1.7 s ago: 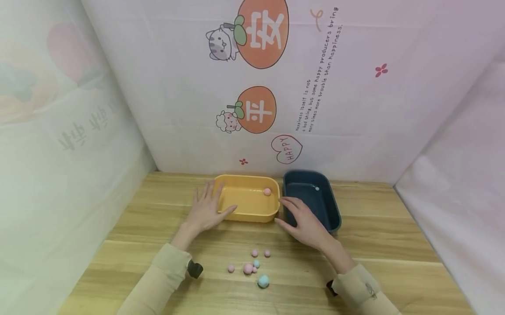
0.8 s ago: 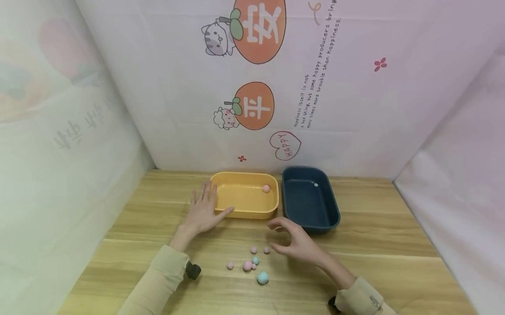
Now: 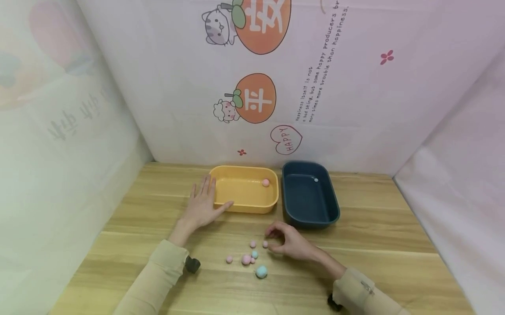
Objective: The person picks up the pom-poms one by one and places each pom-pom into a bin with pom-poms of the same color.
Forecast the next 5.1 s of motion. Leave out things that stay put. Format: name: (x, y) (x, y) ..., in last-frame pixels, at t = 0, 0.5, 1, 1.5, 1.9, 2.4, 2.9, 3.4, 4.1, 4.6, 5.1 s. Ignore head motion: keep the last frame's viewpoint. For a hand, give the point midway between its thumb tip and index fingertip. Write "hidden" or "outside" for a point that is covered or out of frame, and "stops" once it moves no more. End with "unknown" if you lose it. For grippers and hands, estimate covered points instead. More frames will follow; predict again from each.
small pink pom-pom: (265, 245) (265, 245) (265, 245) (265, 244) (266, 242) (268, 239) (268, 233) (269, 225) (268, 211) (268, 199) (264, 191)
right hand: (271, 241) (270, 245) (270, 245) (269, 245) (269, 243) (271, 241) (271, 235) (271, 227) (272, 213) (272, 201) (269, 193)

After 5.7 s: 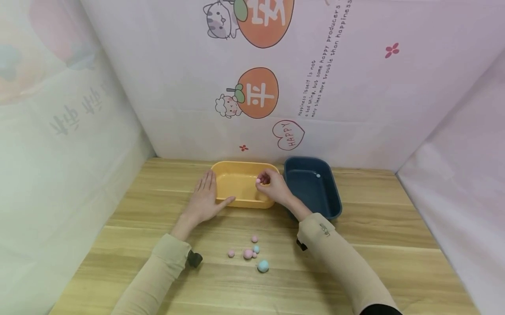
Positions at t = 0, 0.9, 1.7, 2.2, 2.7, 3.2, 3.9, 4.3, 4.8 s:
large pink pom-pom: (248, 255) (248, 255) (248, 255) (248, 255) (248, 255) (248, 255) (249, 252) (250, 249) (252, 239)
right hand: (263, 183) (262, 186) (258, 208) (256, 229) (253, 252) (252, 253) (252, 254) (254, 252) (254, 243)

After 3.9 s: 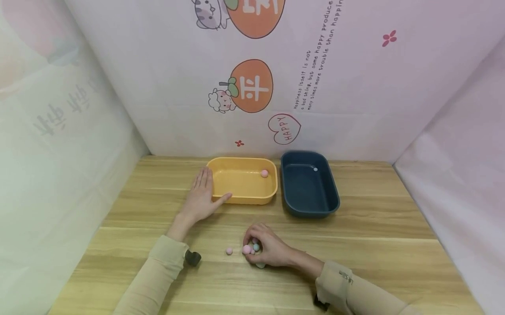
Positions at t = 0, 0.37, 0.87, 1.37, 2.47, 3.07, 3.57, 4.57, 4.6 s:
large pink pom-pom: (246, 249) (247, 247) (249, 236) (252, 226) (256, 198) (258, 182) (258, 174) hidden hidden
right hand: (250, 252) (251, 250) (251, 241) (255, 230) (259, 200) (262, 185) (262, 176) (265, 183) (265, 184)

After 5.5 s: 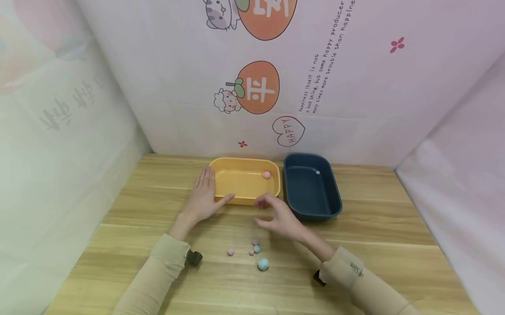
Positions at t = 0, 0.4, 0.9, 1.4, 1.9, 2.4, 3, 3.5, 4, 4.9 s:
small pink pom-pom: (230, 252) (230, 252) (230, 252) (230, 252) (231, 253) (230, 256) (234, 251) (238, 243) (243, 230) (255, 197)
right hand: (259, 213) (252, 225) (240, 244) (237, 251) (236, 255) (235, 258) (238, 253) (241, 245) (247, 232) (259, 199)

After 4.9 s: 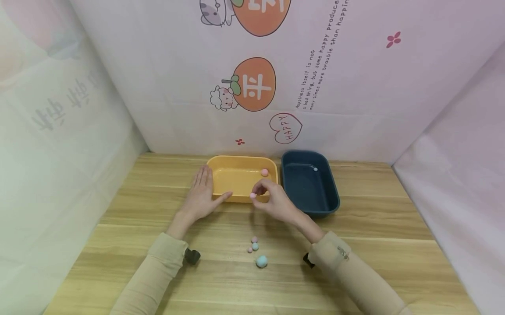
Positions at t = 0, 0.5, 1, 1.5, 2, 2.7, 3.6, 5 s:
small pink pom-pom: (252, 195) (254, 185) (252, 175) (254, 169) (250, 190) stops
right hand: (257, 197) (258, 186) (257, 175) (259, 170) (263, 168) (265, 186) (263, 218) (258, 239)

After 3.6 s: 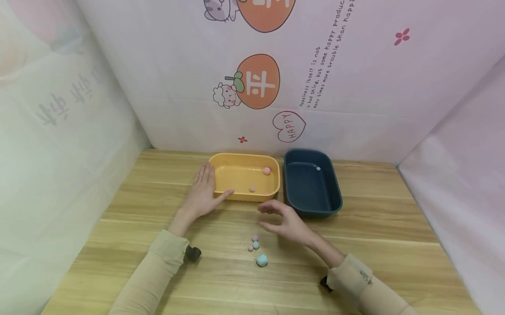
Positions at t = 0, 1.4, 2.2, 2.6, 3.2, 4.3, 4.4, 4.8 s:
small pink pom-pom: (255, 238) (255, 238) (255, 238) (257, 236) (260, 227) (264, 199) (264, 196) (264, 187)
right hand: (265, 217) (259, 238) (258, 240) (260, 238) (263, 229) (268, 200) (268, 197) (269, 188)

